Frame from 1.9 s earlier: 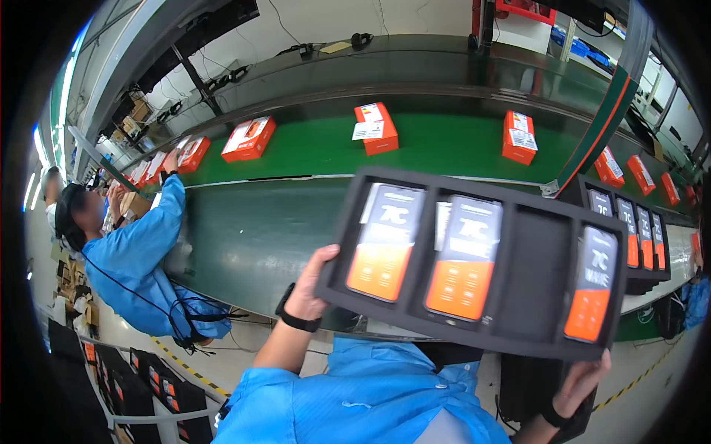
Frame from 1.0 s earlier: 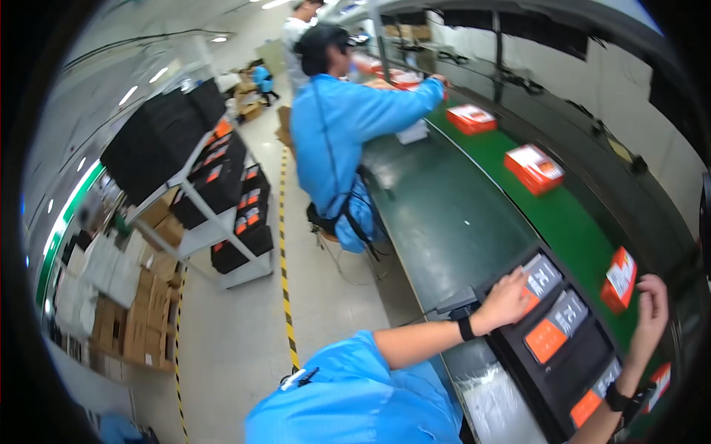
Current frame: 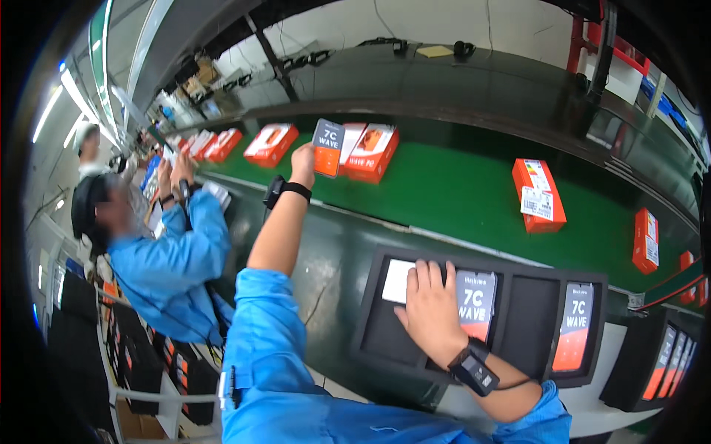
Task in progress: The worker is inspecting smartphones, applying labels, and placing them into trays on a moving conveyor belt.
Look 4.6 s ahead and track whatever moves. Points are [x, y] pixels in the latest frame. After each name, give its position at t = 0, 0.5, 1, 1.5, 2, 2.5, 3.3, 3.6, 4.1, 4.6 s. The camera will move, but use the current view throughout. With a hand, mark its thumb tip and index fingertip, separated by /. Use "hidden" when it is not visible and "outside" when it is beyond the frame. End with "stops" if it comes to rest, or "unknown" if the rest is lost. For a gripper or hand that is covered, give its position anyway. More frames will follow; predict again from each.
7C Wave smartphone: [327, 148] [347, 135] hidden hidden hidden hidden hidden hidden hidden hidden
7C Wave smartphone: [474, 307] [474, 307] [474, 307] [474, 307] [474, 307] [474, 307] [474, 307] [474, 307] [455, 318] [446, 316]
white barcode label: [399, 281] [385, 287] [387, 289] [383, 292] [384, 289] [412, 259] [444, 185] stops
orange phone box lid: [372, 152] [372, 152] [384, 121] [369, 141] [380, 145] [444, 173] stops
left hand: [313, 146]/[321, 143] [349, 137]/[336, 129] [388, 133]/[379, 112] [372, 143]/[363, 124] [383, 153]/[370, 133] [382, 171]/[397, 170] [417, 199]/[421, 202] [446, 306]/[447, 283] [438, 324]/[433, 295] [419, 330]/[420, 295]
right hand: [400, 307]/[416, 269] [395, 301]/[404, 276] [406, 294]/[409, 277] [400, 300]/[402, 286] [404, 296]/[405, 285] [419, 255]/[427, 243] [471, 208]/[487, 189] [522, 199]/[522, 188] [514, 239]/[507, 232] [468, 276]/[457, 263]

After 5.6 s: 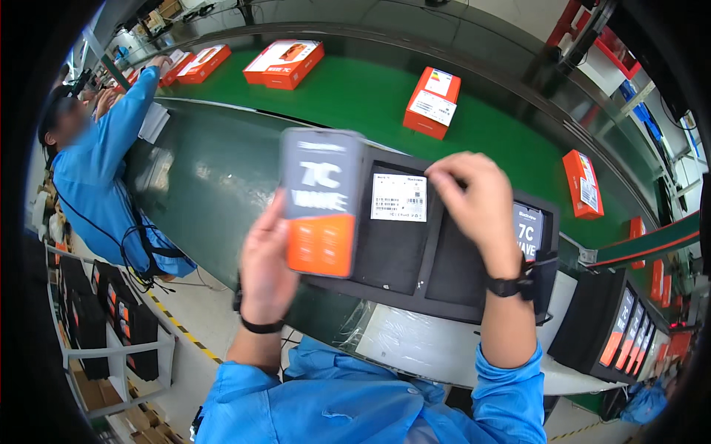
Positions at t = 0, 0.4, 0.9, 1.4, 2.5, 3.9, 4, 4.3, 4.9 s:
7C Wave smartphone: [321, 202] [227, 113] [284, 59] [272, 60] hidden hidden hidden hidden hidden
7C Wave smartphone: [528, 244] [528, 244] [528, 244] [528, 244] [528, 244] [528, 244] [528, 244] [528, 244] [418, 214]
white barcode label: [399, 198] [385, 208] [372, 200] [350, 187] [325, 179] [300, 83] stops
orange phone box lid: [294, 64] [294, 64] [294, 64] [312, 58] [282, 64] [316, 82] stops
left hand: [288, 221]/[294, 188] [211, 118]/[217, 103] [278, 58]/[274, 56] [329, 91]/[318, 66] [285, 82]/[281, 63] [260, 89]/[260, 72] [229, 77]/[238, 68] [275, 193]/[325, 190] [373, 194]/[397, 188]
right hand: [439, 177]/[440, 173] [401, 223]/[405, 181] [381, 203]/[387, 197] [363, 190]/[365, 182] [333, 185]/[339, 179] [419, 74]/[429, 49] [527, 150]/[532, 128] [595, 280]/[592, 248] [438, 227]/[446, 223]

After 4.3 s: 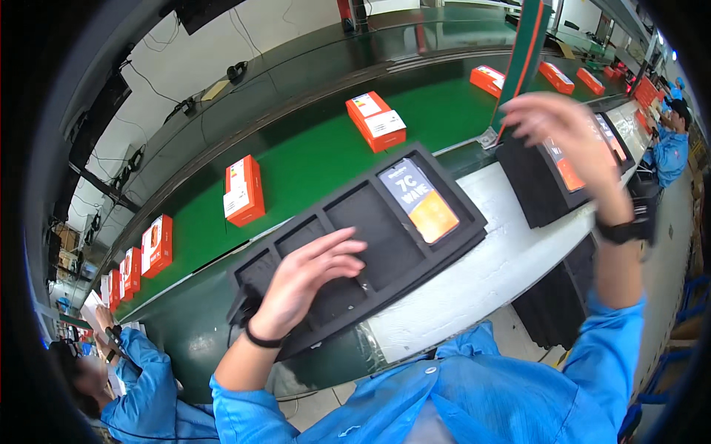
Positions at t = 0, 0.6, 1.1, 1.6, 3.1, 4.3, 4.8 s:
7C Wave smartphone: [419, 200] [420, 202] [414, 188] [311, 202] [172, 231] hidden hidden
white barcode label: hidden hidden hidden [411, 197] [302, 266] [293, 269] [285, 274]
orange phone box lid: [160, 244] [160, 244] [160, 244] [160, 244] [160, 244] [185, 226] [232, 192]
left hand: [332, 251]/[352, 229] [375, 210]/[383, 196] [376, 209]/[388, 195] [291, 207]/[301, 189] [162, 231]/[161, 234] [190, 232]/[178, 213] [172, 225]/[173, 217]
right hand: [530, 123]/[513, 113] [428, 193]/[429, 188] [428, 188]/[415, 185] [432, 199]/[411, 172] [308, 265]/[308, 255] [297, 264]/[296, 258] [286, 269]/[283, 263]

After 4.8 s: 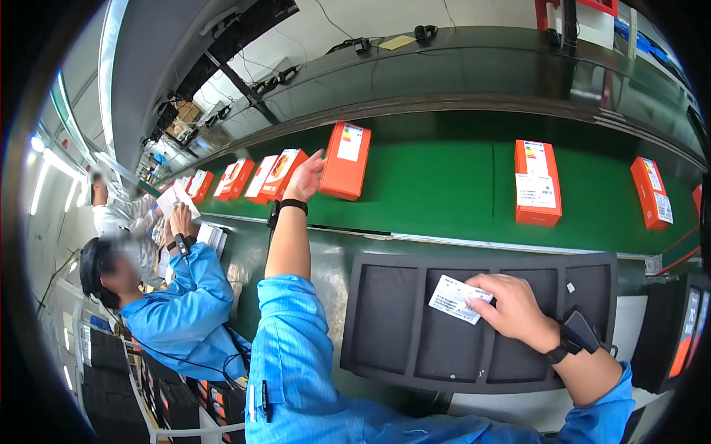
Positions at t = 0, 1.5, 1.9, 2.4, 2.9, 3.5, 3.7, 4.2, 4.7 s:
black foam tray: [480, 322] [487, 341] hidden hidden hidden hidden hidden hidden hidden
7C Wave smartphone: hidden hidden hidden [415, 306] [415, 306] [427, 319] [425, 326] [436, 325] [302, 195]
white barcode label: [459, 299] [525, 179] stops
white barcode label: hidden hidden hidden hidden hidden hidden hidden [409, 323] [405, 348]
left hand: [320, 161]/[323, 151] [326, 195]/[323, 187] [372, 219]/[361, 207] [362, 215]/[358, 205] [351, 225]/[348, 214] [429, 344]/[416, 319] [422, 344]/[404, 318] [418, 338]/[424, 318] [282, 203]/[286, 191]
right hand: [472, 302]/[470, 291] [504, 401]/[504, 392] unknown

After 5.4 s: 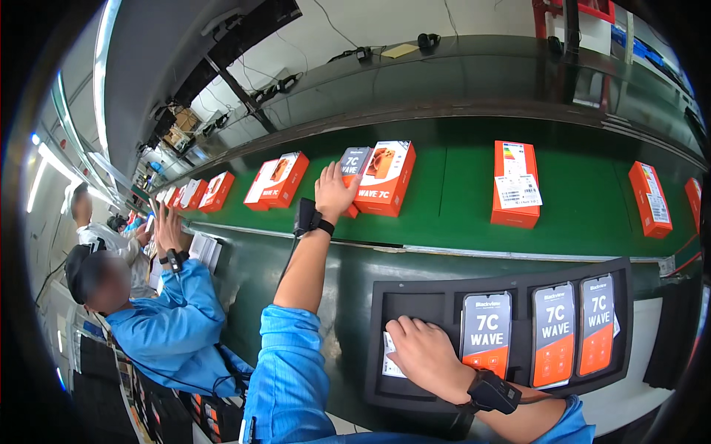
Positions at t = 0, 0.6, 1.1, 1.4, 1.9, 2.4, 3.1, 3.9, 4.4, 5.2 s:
7C Wave smartphone: [485, 336] [485, 336] [485, 336] [485, 336] [485, 336] [485, 336] [485, 336] [482, 345] [480, 337] [294, 281]
white barcode label: [394, 355] [397, 362] [398, 363] [399, 366] [399, 369] [423, 275] [487, 231] stops
orange phone box lid: [386, 178] [423, 179] [391, 174] [401, 181] [496, 222] stops
left hand: [358, 178]/[340, 161] [427, 196]/[406, 160] [366, 178]/[363, 150] [373, 182]/[367, 152] [361, 173]/[366, 164] [391, 261]/[396, 250] [421, 287]/[425, 276] [464, 341]/[465, 326] [462, 349]/[473, 342] [270, 293]/[282, 280]
right hand: [397, 348]/[399, 338] [390, 345]/[392, 337] [387, 343]/[388, 334] [388, 345]/[384, 336] [381, 340]/[378, 336] [426, 265]/[441, 254] [480, 235]/[495, 217] [526, 212]/[522, 205] [506, 223]/[498, 220] [453, 359]/[454, 303]

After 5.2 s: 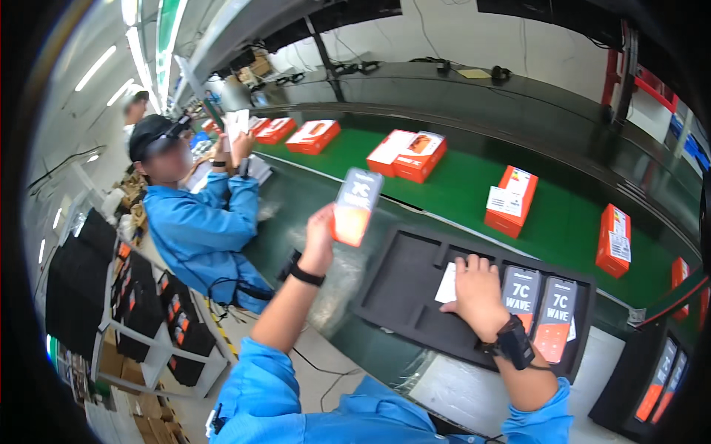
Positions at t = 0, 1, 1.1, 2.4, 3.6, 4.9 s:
7C Wave smartphone: [355, 206] [417, 152] [417, 152] hidden hidden hidden
7C Wave smartphone: [519, 300] [519, 300] [519, 300] [519, 300] [519, 300] [504, 310]
white barcode label: [448, 284] [443, 302] [441, 304] [440, 301] [491, 232] [471, 183]
orange phone box lid: [420, 157] [420, 157] [420, 157] [441, 149] [474, 179] [476, 185]
left hand: [332, 210]/[343, 205] [418, 154]/[406, 138] [421, 153]/[411, 135] [438, 154]/[422, 132] [473, 162]/[477, 163] [485, 290]/[491, 288]
right hand: [446, 309]/[462, 264] [443, 307]/[448, 276] [442, 308]/[447, 278] [448, 297]/[449, 280] [503, 232]/[506, 227] [553, 206]/[550, 201]

